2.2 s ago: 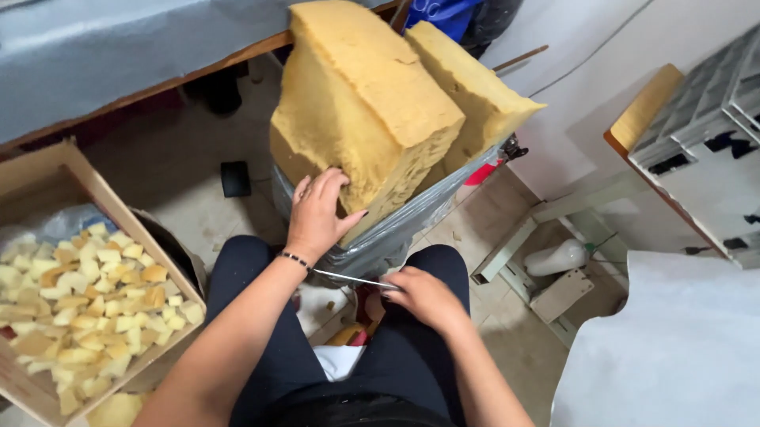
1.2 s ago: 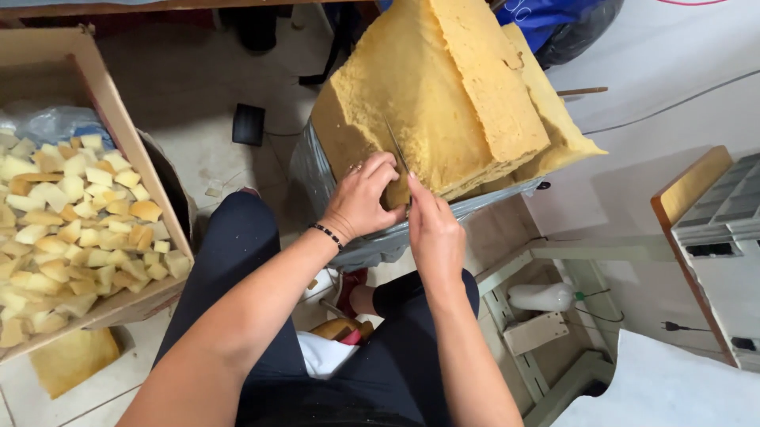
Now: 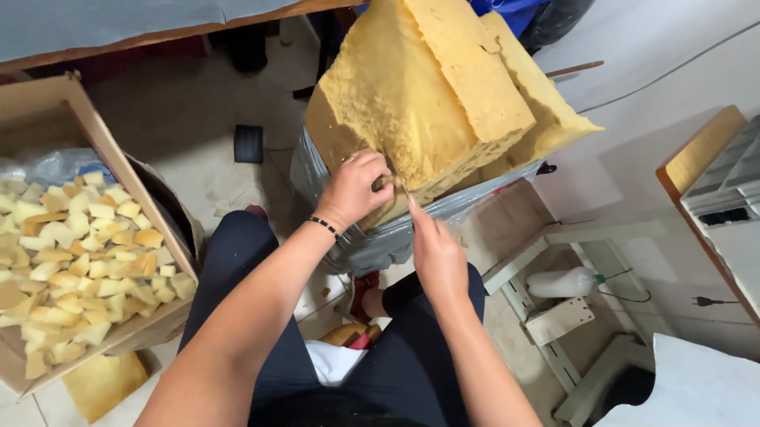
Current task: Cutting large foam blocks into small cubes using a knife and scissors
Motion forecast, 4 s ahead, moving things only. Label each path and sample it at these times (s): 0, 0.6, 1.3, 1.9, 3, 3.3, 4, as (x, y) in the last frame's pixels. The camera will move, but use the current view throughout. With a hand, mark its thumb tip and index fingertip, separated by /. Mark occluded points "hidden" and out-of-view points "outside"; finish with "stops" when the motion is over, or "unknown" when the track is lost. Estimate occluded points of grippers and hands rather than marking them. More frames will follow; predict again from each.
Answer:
large yellow foam block: (416, 101) (414, 103) (428, 102) (432, 115) (421, 98) stops
kitchen knife: (405, 193) (397, 201) (402, 198) (403, 213) (420, 230) (400, 168) (398, 176)
left hand: (389, 186)/(385, 177) (385, 179)/(380, 175) (397, 168)/(377, 194) (400, 164)/(381, 188) (377, 176)/(371, 193) (384, 180)/(385, 187) (383, 171)/(386, 175)
right hand: (419, 228)/(407, 204) (409, 236)/(402, 212) (410, 239)/(406, 208) (416, 260)/(408, 234) (443, 290)/(433, 246) (425, 219)/(410, 186) (415, 214)/(403, 181)

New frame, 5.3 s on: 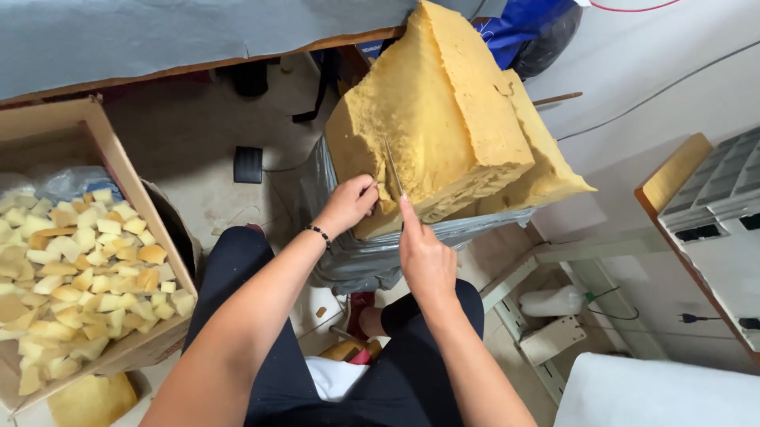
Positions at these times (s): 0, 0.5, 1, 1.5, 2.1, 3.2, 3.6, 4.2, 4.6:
kitchen knife: (395, 176) (390, 204) (398, 184) (381, 165) (395, 252) (376, 106) (387, 182) (388, 256) (393, 250)
left hand: (378, 189)/(375, 201) (391, 147)/(367, 170) (371, 166)/(373, 176) (369, 159)/(372, 174) (361, 151)/(368, 155) (375, 157)/(376, 164) (365, 155)/(366, 162) (355, 153)/(349, 164) (406, 206)/(371, 199)
right hand: (411, 230)/(400, 198) (401, 250)/(391, 220) (418, 229)/(406, 197) (403, 216)/(387, 182) (416, 306)/(410, 277) (388, 153)/(378, 122) (408, 238)/(393, 199) (409, 306)/(396, 271) (409, 299)/(398, 266)

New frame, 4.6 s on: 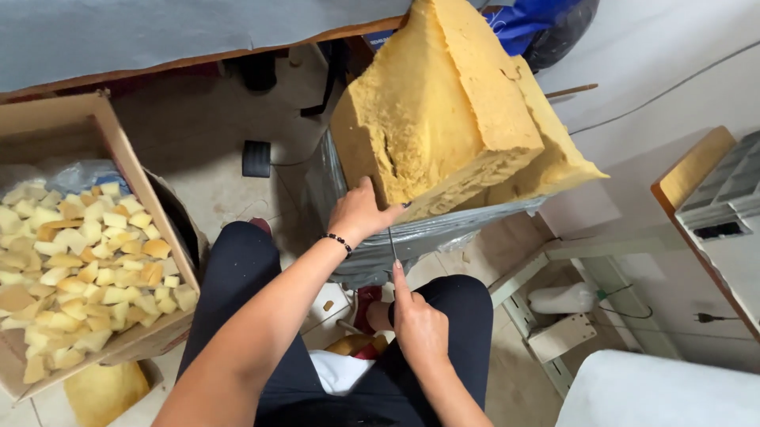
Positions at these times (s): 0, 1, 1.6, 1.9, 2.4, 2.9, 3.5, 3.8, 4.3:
large yellow foam block: (430, 113) (443, 115) (441, 124) (436, 126) (435, 121) (446, 112) (456, 116) (451, 116) (449, 145)
kitchen knife: (393, 249) (409, 194) (401, 197) (391, 221) (411, 239) (395, 136) (419, 122) (401, 136) (409, 198)
left hand: (406, 205)/(371, 197) (390, 186)/(378, 190) (383, 178)/(377, 190) (379, 184)/(373, 195) (374, 190)/(391, 151) (396, 161)/(385, 170) (396, 150)/(390, 155) (393, 159)/(387, 163) (390, 175)/(388, 173)
right hand: (409, 300)/(399, 266) (419, 251)/(416, 211) (407, 249)/(402, 213) (395, 278)/(394, 241) (422, 296)/(420, 258) (402, 190)/(399, 148) (429, 167)/(419, 136) (426, 183)/(409, 150) (434, 258)/(417, 218)

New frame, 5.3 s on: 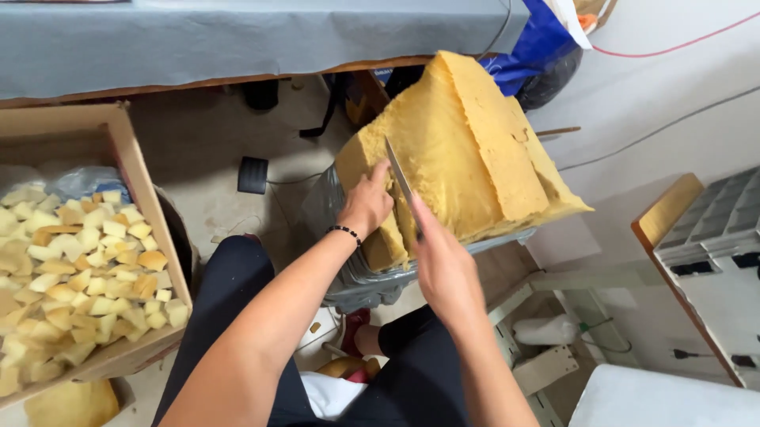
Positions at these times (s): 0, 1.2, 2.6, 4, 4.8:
large yellow foam block: (442, 160) (422, 166) (413, 155) (418, 152) (444, 190)
kitchen knife: (401, 180) (350, 151) (338, 168) (351, 176) (378, 200)
left hand: (383, 195)/(385, 166) (366, 208)/(355, 202) (356, 196)/(338, 190) (359, 189)/(353, 185) (380, 210)/(374, 208)
right hand: (418, 245)/(413, 193) (376, 181)/(359, 164) (372, 194)/(354, 177) (378, 199)/(362, 182) (399, 226)/(385, 205)

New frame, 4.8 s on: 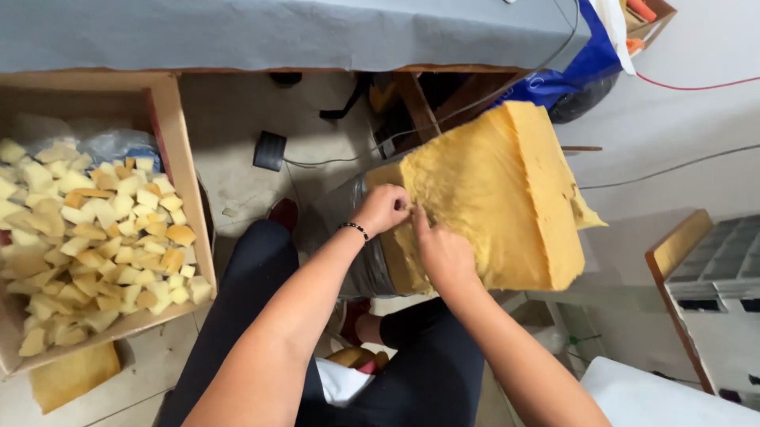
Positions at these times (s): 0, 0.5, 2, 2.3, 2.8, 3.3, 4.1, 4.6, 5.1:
large yellow foam block: (477, 202) (479, 219) (473, 179) (469, 173) (473, 195) (459, 208) (460, 172) (482, 169) (494, 179)
kitchen knife: (414, 204) (430, 267) (410, 182) (403, 175) (406, 193) (403, 283) (424, 268) (426, 201) (403, 310)
left hand: (409, 212)/(404, 209) (402, 222)/(395, 222) (375, 178)/(378, 186) (380, 174)/(380, 184) (387, 173)/(385, 186) (382, 172)/(379, 181) (381, 212)/(373, 208) (403, 202)/(394, 201) (408, 183)/(402, 177)
right hand: (432, 233)/(420, 210) (462, 330)/(443, 285) (428, 235)/(417, 202) (422, 219)/(409, 189) (420, 235)/(409, 204) (427, 341)/(412, 296) (439, 324)/(435, 290) (431, 248)/(428, 214) (424, 358)/(418, 317)

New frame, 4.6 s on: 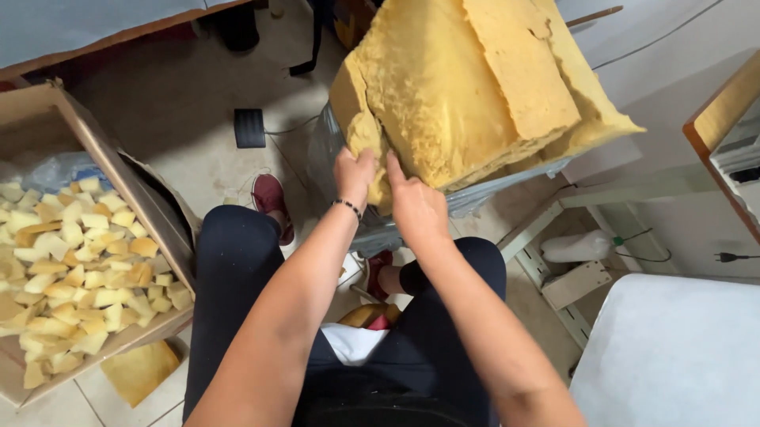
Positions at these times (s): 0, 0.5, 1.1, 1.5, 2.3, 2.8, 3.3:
large yellow foam block: (451, 83) (470, 91) (512, 96) (490, 112) (345, 121) (320, 106) (285, 211)
kitchen knife: (386, 142) (395, 265) (616, 23) (574, 34) (540, 175) hidden hidden
left hand: (370, 149)/(363, 150) (370, 125)/(365, 119) (385, 175)/(394, 177) (415, 146)/(379, 120) (320, 210)/(306, 149) (309, 207)/(290, 158) (315, 261)/(304, 242)
right hand: (406, 194)/(392, 156) (427, 308)/(411, 270) (603, 38)/(611, 27) (557, 73)/(568, 83) (511, 169)/(513, 178) (385, 230)/(390, 241) (398, 234)/(396, 235)

